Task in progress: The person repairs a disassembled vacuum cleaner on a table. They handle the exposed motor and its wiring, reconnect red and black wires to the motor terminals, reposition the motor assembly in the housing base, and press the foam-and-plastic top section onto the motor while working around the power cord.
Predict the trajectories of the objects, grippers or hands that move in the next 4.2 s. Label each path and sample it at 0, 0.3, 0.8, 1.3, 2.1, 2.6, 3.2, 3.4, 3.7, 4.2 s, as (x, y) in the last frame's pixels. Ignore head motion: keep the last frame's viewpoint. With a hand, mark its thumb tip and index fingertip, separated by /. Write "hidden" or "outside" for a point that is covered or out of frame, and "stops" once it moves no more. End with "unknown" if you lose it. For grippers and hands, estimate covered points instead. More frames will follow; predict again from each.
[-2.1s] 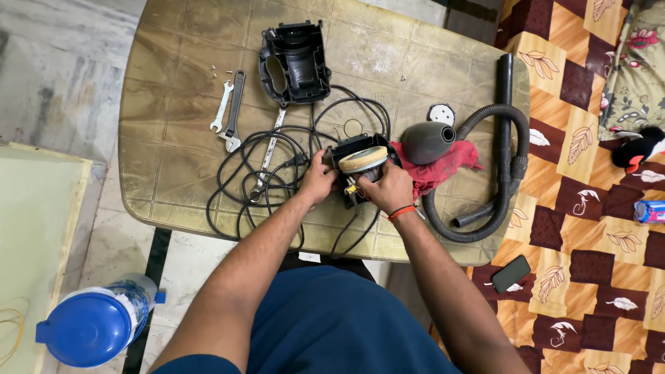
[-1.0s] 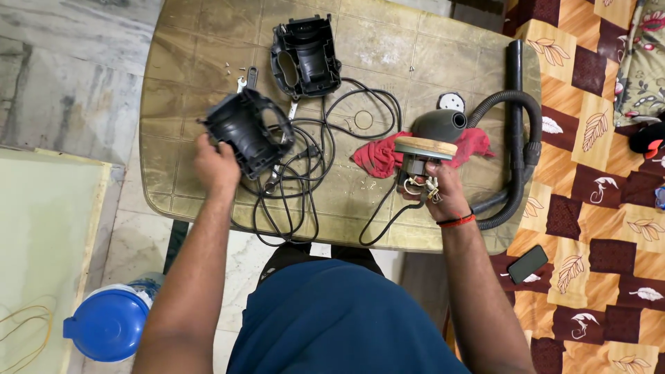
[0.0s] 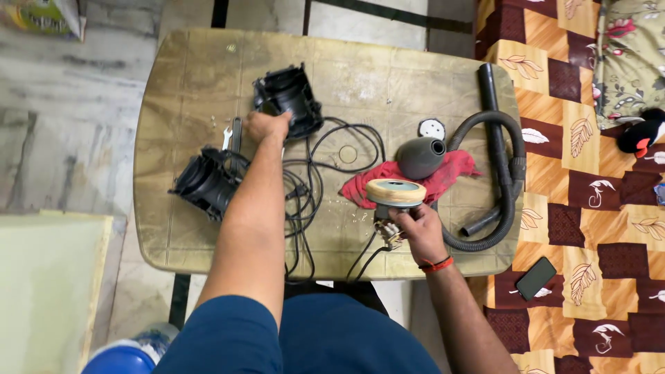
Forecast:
vacuum motor with foam ring and wires: (395, 202) (392, 196) (392, 199) (372, 199) (326, 194) (328, 205) (346, 204) (351, 198) (349, 188) (345, 183)
black plastic housing half with handle: (288, 102) (304, 118) (341, 190) (343, 203) stops
left hand: (289, 110)/(245, 110) (302, 135)/(261, 124) (341, 210)/(312, 199) (354, 222)/(333, 189) (304, 190)/(327, 184) (313, 202)/(327, 197) (350, 207)/(337, 194) (359, 204)/(340, 192) (353, 184)/(352, 180) (341, 177)/(345, 183)
right hand: (395, 211)/(392, 203) (391, 207)/(389, 200) (389, 208)/(387, 206) (362, 213)/(373, 200) (359, 247)/(364, 203) (355, 249)/(350, 228) (349, 235)/(358, 202) (348, 229)/(357, 201) (345, 220)/(363, 187) (354, 217)/(360, 182)

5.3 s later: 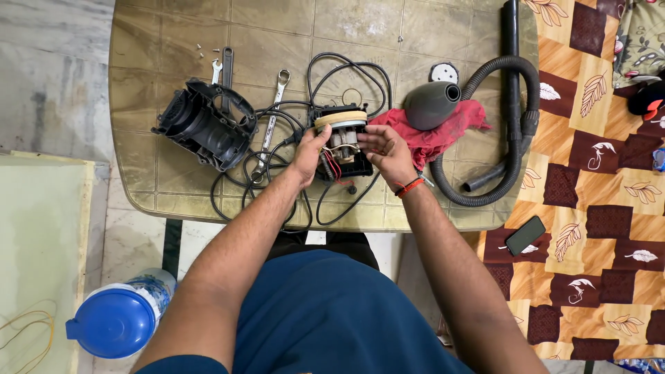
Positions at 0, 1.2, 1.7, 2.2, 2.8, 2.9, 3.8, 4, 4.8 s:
vacuum motor with foam ring and wires: (342, 133) (340, 134) (377, 141) (396, 139) (368, 130) (368, 129) (393, 129) (400, 125) (366, 133)
black plastic housing half with handle: (348, 158) (348, 158) (348, 158) (329, 143) (335, 142) (334, 142) (330, 143) (325, 118) (325, 118)
left hand: (326, 124)/(334, 123) (344, 133)/(345, 127) (380, 165)/(352, 138) (326, 162)/(299, 142) (337, 159)/(326, 151) (336, 158)/(325, 150) (316, 142)/(295, 125) (359, 146)/(345, 138) (330, 111)/(383, 120)
right hand: (369, 157)/(367, 127) (338, 192)/(348, 162) (367, 164)/(378, 138) (400, 145)/(389, 139) (365, 135)/(370, 133) (367, 132)/(370, 132) (387, 142)/(396, 130) (388, 141)/(411, 129) (410, 156)/(423, 128)

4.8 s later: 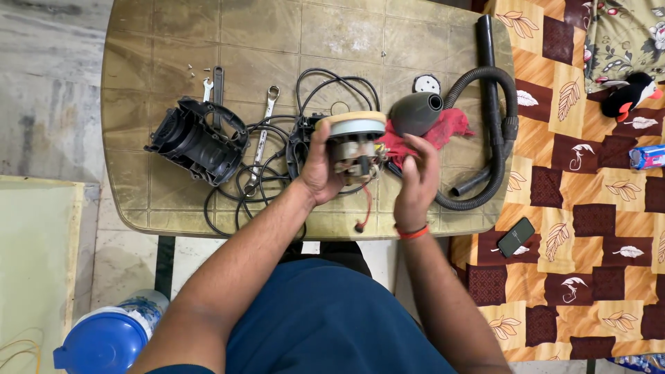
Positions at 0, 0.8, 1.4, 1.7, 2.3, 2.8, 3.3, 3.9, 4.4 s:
vacuum motor with foam ring and wires: (354, 143) (325, 151) (317, 165) (318, 163) (318, 149) (319, 148) (319, 148) (327, 147) (324, 149)
left hand: (319, 123)/(370, 130) (284, 130)/(341, 137) (295, 160)/(332, 164) (322, 166)/(323, 159) (324, 154)/(316, 140) (323, 153)/(308, 136) (323, 153)/(312, 138) (334, 155)/(310, 134) (330, 154)/(313, 138)
right hand: (398, 163)/(409, 136) (355, 176)/(363, 161) (351, 178)/(351, 164) (350, 175)/(352, 163) (356, 175)/(360, 161) (354, 168)/(354, 161) (355, 172)/(355, 163) (357, 165)/(351, 154) (353, 164)/(349, 153)

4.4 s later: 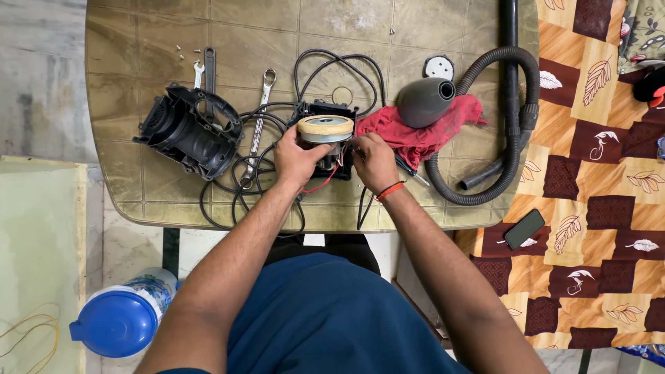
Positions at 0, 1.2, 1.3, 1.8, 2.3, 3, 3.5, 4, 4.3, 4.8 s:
right hand: (355, 154)/(351, 142) (349, 150)/(355, 135) (349, 148)/(357, 135) (350, 146)/(358, 138) (352, 151)/(359, 139) (353, 153)/(359, 134) (356, 150)/(361, 137) (361, 145)/(369, 134) (362, 144)/(369, 135) (355, 143)/(362, 135)

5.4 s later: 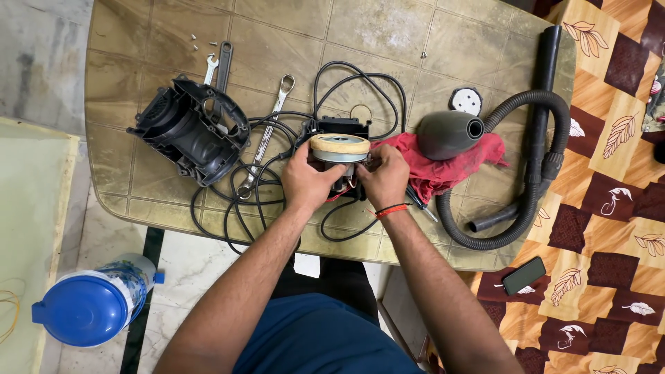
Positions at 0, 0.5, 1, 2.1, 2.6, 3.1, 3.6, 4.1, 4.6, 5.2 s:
vacuum motor with foam ring and wires: (340, 155) (344, 154) (341, 157) (349, 162) (358, 161) (355, 160) (354, 166) stops
black plastic housing half with handle: (339, 129) (339, 129) (339, 129) (339, 129) (339, 129) (332, 173) stops
left hand: (343, 167)/(321, 140) (348, 166)/(329, 142) (348, 166)/(316, 147) (356, 172)/(323, 155) (335, 166)/(328, 142) (335, 164)/(324, 142) (327, 169)/(322, 150) (325, 168)/(323, 150) (324, 170)/(323, 148) (316, 164)/(317, 154)
right hand: (361, 166)/(373, 158) (366, 165)/(374, 155) (363, 165)/(371, 150) (375, 159)/(375, 139) (381, 158)/(379, 136) (375, 157)/(374, 138) (375, 160)/(370, 140) (378, 164)/(371, 141) (381, 163)/(373, 139) (376, 160)/(371, 139)

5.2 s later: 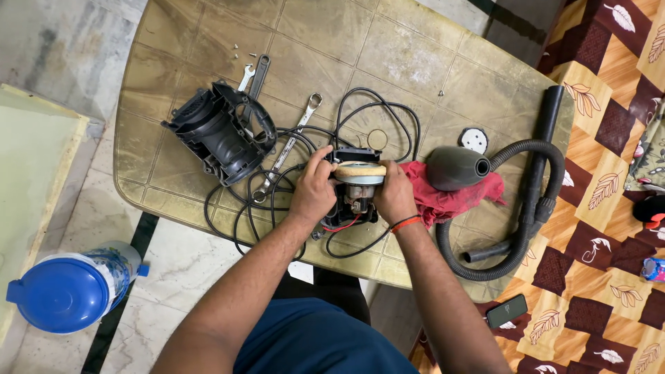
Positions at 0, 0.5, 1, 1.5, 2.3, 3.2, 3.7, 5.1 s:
vacuum motor with foam ring and wires: (359, 182) (356, 177) (358, 178) (361, 175) (361, 171) (370, 173) (372, 172) (362, 172)
black plastic housing half with handle: (345, 194) (342, 194) (342, 193) (341, 190) (342, 186) (349, 180) (347, 179) (342, 179)
left hand: (327, 179)/(331, 169) (323, 182)/(331, 162) (325, 179)/(330, 164) (336, 172)/(335, 158) (334, 167)/(337, 155) (344, 183)/(336, 170) (341, 181)/(335, 176) (328, 181)/(317, 155)
right hand: (384, 182)/(382, 162) (379, 182)/(381, 175) (380, 185)/(383, 157) (386, 175)/(380, 156) (383, 172)/(381, 153) (357, 189)/(390, 169) (362, 191)/(392, 167) (362, 204)/(378, 187)

